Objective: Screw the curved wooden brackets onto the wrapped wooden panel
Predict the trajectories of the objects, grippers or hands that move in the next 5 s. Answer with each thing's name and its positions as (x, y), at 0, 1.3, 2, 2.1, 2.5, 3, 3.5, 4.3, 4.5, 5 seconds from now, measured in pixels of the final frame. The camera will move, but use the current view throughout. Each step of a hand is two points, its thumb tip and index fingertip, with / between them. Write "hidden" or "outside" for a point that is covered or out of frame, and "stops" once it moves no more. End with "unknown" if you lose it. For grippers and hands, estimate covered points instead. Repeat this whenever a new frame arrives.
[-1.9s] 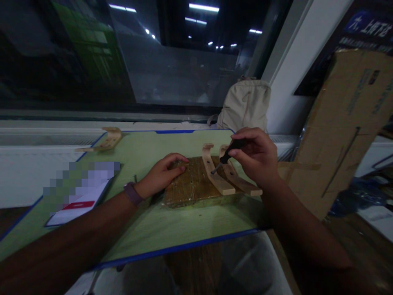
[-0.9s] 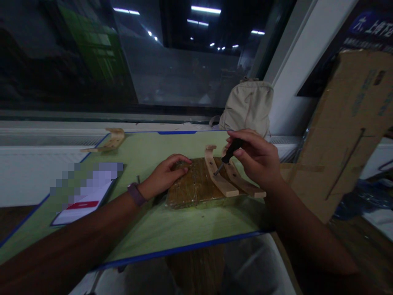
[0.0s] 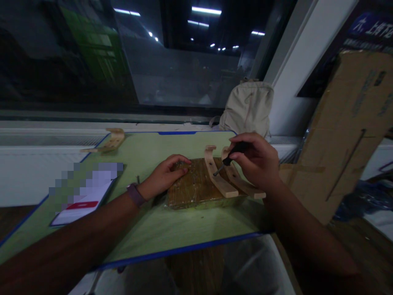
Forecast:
black-handled screwdriver: (231, 157) (229, 154) (227, 154) (226, 154) (223, 153) (228, 157) (227, 155) (230, 155) (225, 156) (225, 155)
right hand: (227, 155)/(228, 140) (225, 154)/(230, 135) (235, 148)/(224, 133) (233, 147)/(225, 132) (232, 150)/(223, 138) (227, 159)/(232, 147) (236, 151)/(224, 135) (227, 150)/(236, 137) (233, 152)/(230, 142) (230, 148)/(226, 136)

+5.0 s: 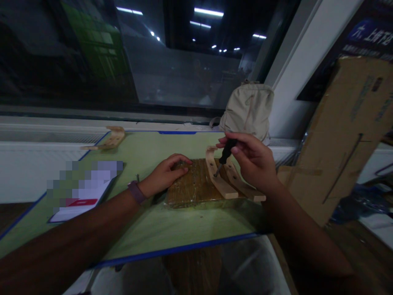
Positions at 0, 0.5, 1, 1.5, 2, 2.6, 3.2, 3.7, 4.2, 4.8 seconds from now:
right hand: (231, 148)/(227, 137) (233, 148)/(231, 140) (236, 152)/(225, 135) (233, 152)/(227, 142) (231, 152)/(226, 138) (228, 152)/(236, 137) (232, 150)/(227, 142) (224, 156)/(231, 141) (226, 153)/(230, 139) (227, 153)/(224, 138)

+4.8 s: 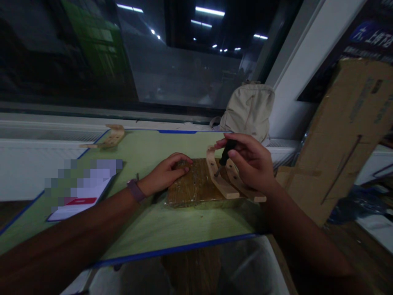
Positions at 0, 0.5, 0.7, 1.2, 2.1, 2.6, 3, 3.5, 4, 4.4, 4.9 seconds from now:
right hand: (229, 152)/(226, 137) (229, 153)/(226, 135) (225, 155)/(232, 138) (235, 151)/(235, 141) (228, 155)/(236, 138) (229, 155)/(233, 140) (228, 152)/(237, 140) stops

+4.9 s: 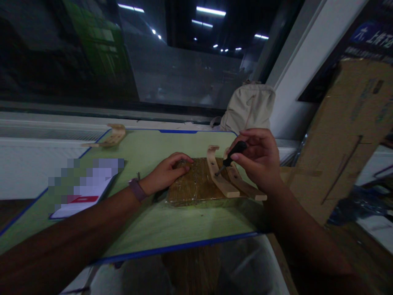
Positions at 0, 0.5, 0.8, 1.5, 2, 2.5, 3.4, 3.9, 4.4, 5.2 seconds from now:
right hand: (228, 157)/(239, 137) (230, 153)/(237, 138) (229, 156)/(226, 137) (228, 156)/(232, 138) (233, 153)/(231, 137) (234, 154)/(231, 139) (241, 153)/(229, 132) (233, 155)/(228, 138) (233, 153)/(227, 138) (227, 158)/(240, 142)

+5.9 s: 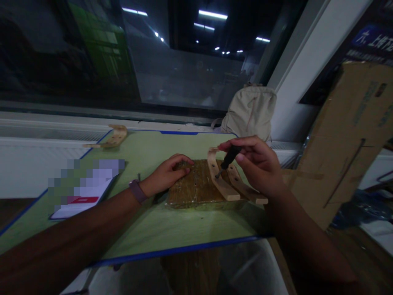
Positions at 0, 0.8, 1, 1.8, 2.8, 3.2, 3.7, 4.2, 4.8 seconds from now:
right hand: (236, 156)/(232, 146) (239, 162)/(233, 154) (230, 160)/(234, 144) (237, 156)/(230, 143) (236, 155)/(230, 142) (233, 156)/(232, 143) (237, 157)/(231, 134) (233, 160)/(227, 139) (233, 156)/(229, 138)

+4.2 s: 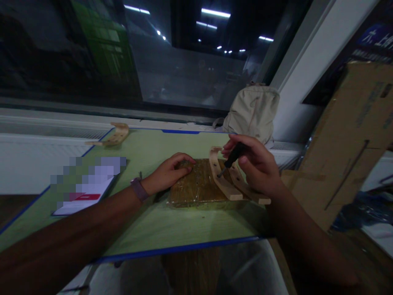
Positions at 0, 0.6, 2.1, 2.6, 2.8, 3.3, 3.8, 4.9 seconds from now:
right hand: (236, 160)/(230, 139) (236, 155)/(232, 137) (233, 153)/(239, 139) (231, 152)/(240, 138) (241, 151)/(235, 138) (235, 152)/(238, 141) (234, 152)/(233, 138) (236, 153)/(243, 139)

